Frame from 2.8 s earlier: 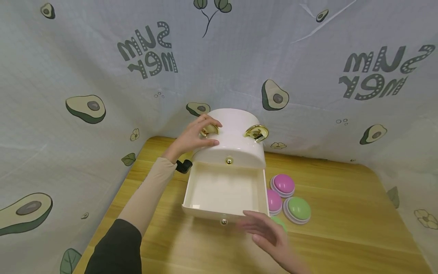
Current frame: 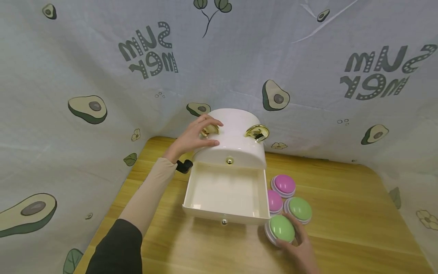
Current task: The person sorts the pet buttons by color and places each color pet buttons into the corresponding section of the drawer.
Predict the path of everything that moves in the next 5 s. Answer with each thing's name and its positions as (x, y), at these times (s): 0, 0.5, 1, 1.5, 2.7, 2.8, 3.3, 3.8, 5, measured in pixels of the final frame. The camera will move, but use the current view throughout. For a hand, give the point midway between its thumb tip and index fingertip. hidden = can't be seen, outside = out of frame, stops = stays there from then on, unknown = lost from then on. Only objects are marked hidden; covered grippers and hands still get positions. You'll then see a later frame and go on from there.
green pet button: (281, 230) (293, 215) (284, 199) (249, 187) (208, 186) (207, 185) (204, 189) (206, 198) (206, 198)
right hand: (291, 229) (307, 216) (299, 199) (259, 186) (212, 184) (211, 185) (208, 187) (208, 186) (283, 181)

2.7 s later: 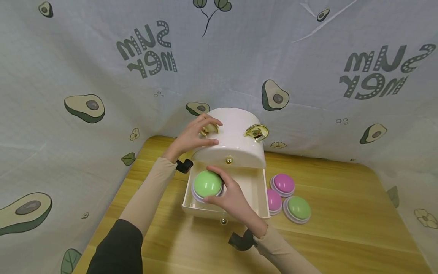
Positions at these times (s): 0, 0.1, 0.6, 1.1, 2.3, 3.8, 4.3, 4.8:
green pet button: (207, 186) (207, 186) (204, 189) (205, 198) stops
right hand: (212, 184) (211, 185) (208, 187) (208, 186) (283, 180) (311, 208) stops

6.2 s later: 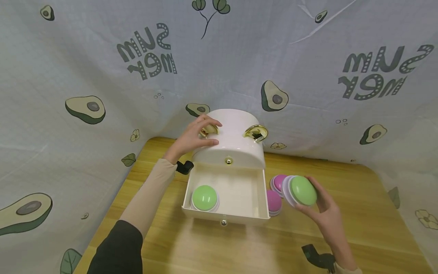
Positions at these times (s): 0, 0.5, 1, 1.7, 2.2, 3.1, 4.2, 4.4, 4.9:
green pet button: (300, 191) (289, 183) (254, 189) (239, 191) (235, 193) (232, 197) stops
right hand: (313, 193) (302, 184) (267, 189) (248, 192) (244, 194) (244, 191) (249, 221) (242, 232) (232, 241)

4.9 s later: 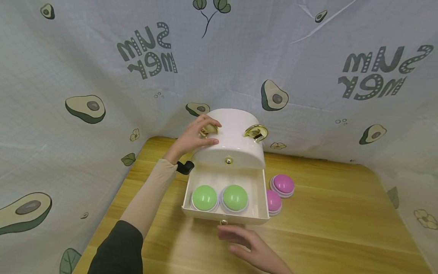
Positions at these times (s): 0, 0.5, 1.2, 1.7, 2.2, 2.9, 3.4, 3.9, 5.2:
white upper drawer with gold knob: (226, 195) (226, 195) (226, 195) (226, 192) (225, 186) (226, 178) stops
right hand: (232, 240) (230, 234) (231, 230) (231, 225) (229, 210) (228, 193) (231, 179) (231, 178) (233, 192)

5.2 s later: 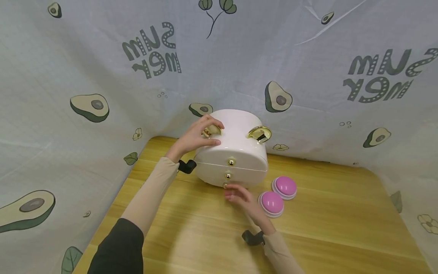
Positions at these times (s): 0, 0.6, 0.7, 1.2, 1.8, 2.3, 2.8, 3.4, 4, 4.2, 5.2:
white lower drawer with gold knob: (227, 184) (227, 184) (227, 184) (226, 187) (227, 188) (225, 193) (224, 200) (223, 204) stops
right hand: (236, 193) (233, 189) (233, 189) (232, 192) (231, 196) (229, 212) (227, 227) (227, 236) (228, 235) (227, 236) (281, 218)

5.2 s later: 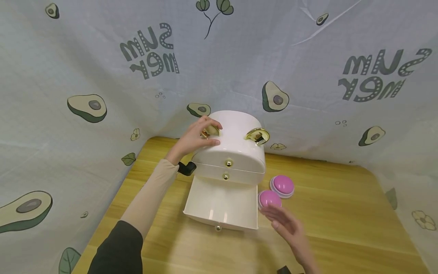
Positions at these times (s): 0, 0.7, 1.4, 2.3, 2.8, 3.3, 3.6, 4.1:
pink pet button: (270, 200) (270, 200) (270, 200) (270, 202) (270, 202) (276, 195) (270, 193) (249, 194)
right hand: (279, 216) (290, 204) (284, 203) (280, 203) (282, 202) (290, 195) (283, 193) (261, 194)

